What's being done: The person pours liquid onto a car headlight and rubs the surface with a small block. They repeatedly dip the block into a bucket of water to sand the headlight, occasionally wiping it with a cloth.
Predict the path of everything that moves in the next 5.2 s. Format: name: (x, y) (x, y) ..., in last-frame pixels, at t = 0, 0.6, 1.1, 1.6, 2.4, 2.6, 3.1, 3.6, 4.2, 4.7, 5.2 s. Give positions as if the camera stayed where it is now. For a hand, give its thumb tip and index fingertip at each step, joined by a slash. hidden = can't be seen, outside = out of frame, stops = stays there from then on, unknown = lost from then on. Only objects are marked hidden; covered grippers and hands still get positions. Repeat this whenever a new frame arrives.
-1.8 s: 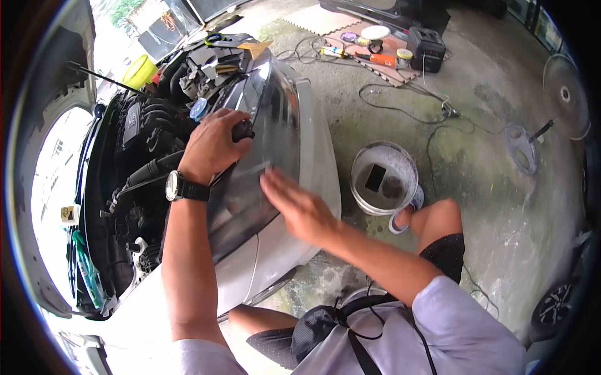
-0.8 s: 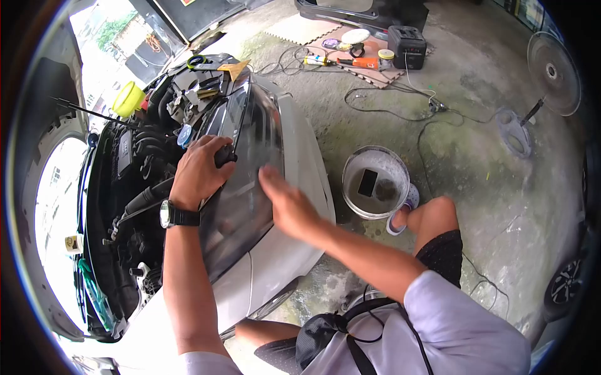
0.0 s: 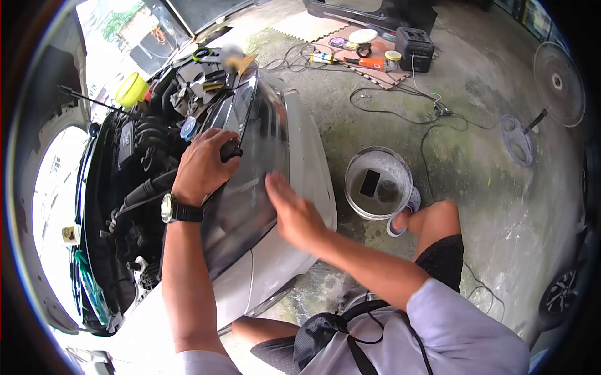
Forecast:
dark grey and green cloth: (230, 150) (230, 145) (238, 155) (240, 181) (325, 199) (340, 202) (363, 214) (374, 220) (350, 166) (270, 190) (272, 162)
small dark sanding block: hidden hidden hidden hidden (408, 143) (415, 135) (452, 138) (438, 135) (412, 140) (415, 144) (402, 141)
left hand: (232, 157)/(232, 134) (239, 156)/(233, 135) (244, 160)/(243, 142) (247, 186)/(243, 172) (281, 188)/(273, 179) (348, 205)/(340, 196) (373, 200)/(374, 197) (386, 211)/(382, 210) (356, 161)/(336, 148) (275, 215)/(280, 188) (274, 181)/(277, 162)
right hand: (284, 204)/(272, 175) (282, 177)/(270, 149) (277, 171)/(270, 146) (320, 156)/(304, 126) (415, 144)/(406, 131) (425, 136)/(414, 126) (460, 140)/(452, 133) (445, 137)/(437, 129) (415, 139)/(411, 132) (420, 141)/(415, 135) (408, 138)/(402, 132)

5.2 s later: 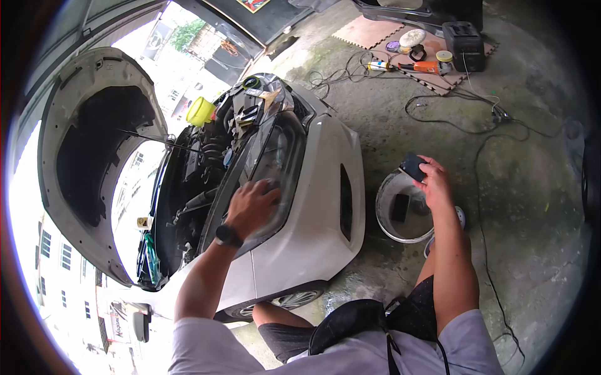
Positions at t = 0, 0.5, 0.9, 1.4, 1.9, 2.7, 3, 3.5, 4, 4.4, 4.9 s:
dark grey and green cloth: (271, 190) (228, 209) stops
small dark sanding block: (414, 167) (339, 198) (318, 207) (308, 212) hidden hidden hidden hidden hidden hidden hidden
left hand: (273, 205)/(277, 191) (290, 220)/(271, 200) (321, 200)/(317, 195) (313, 212)/(311, 206) (289, 190)/(280, 179) (292, 171)/(284, 159) (297, 150)/(286, 139) (294, 153)/(284, 143) (294, 156)/(282, 146) (292, 150)/(280, 141) (295, 154)/(283, 143)
right hand: (421, 163)/(416, 156) (349, 201)/(352, 193) (322, 219)/(321, 215) (311, 223)/(310, 219) (379, 164)/(373, 164) (392, 154)/(385, 157) (394, 155)/(387, 158) stops

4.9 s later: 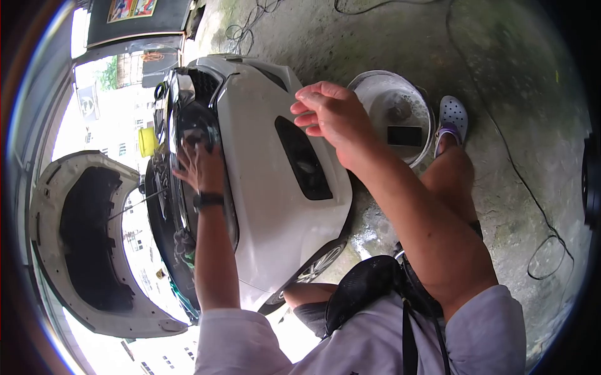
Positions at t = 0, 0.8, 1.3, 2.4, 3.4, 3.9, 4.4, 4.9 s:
small dark sanding block: hidden (198, 139) (198, 137) (202, 166) (206, 174) (204, 174) (204, 180) (205, 185)
left hand: (216, 147)/(199, 143) (216, 144)/(201, 138) (212, 138)/(196, 133) (218, 167)/(201, 159) (223, 174)/(208, 170) (220, 174)/(205, 172) (222, 183)/(208, 179) (223, 188)/(209, 183)
right hand: (300, 90)/(296, 96) (300, 92)/(294, 99) (301, 90)/(294, 97) (310, 81)/(301, 90) (305, 82)/(298, 91) stops

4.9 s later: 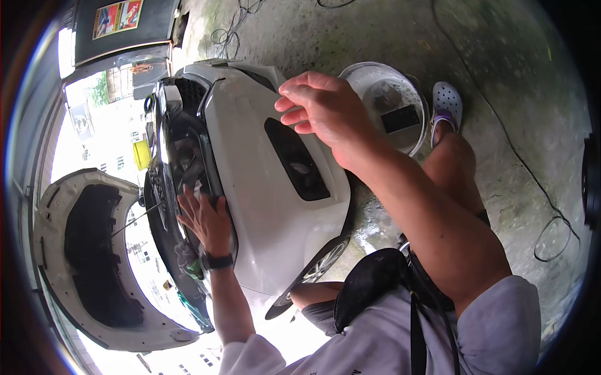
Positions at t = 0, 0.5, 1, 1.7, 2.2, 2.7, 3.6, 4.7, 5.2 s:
dark grey and green cloth: (189, 261) (189, 261) (189, 261) (189, 261) (189, 261) (189, 261) (189, 261) (183, 276) (190, 184)
small dark sanding block: (200, 195) (198, 191) (197, 186) (189, 139) (189, 145) (194, 162) hidden (284, 131) (295, 119)
left hand: (218, 196)/(204, 192) (217, 192)/(203, 188) (214, 184)/(198, 182) (203, 144)/(189, 140) (205, 152)/(191, 149) (209, 163)/(197, 163) (207, 174)/(195, 170) (210, 273)/(194, 265) (203, 176)/(199, 162)
right hand: (283, 85)/(278, 93) (283, 86)/(279, 94) (285, 84)/(280, 94) (299, 85)/(293, 92) (296, 88)/(289, 95) (296, 88)/(289, 96) (290, 88)/(287, 92) (281, 114)/(267, 118) (290, 101)/(279, 107)

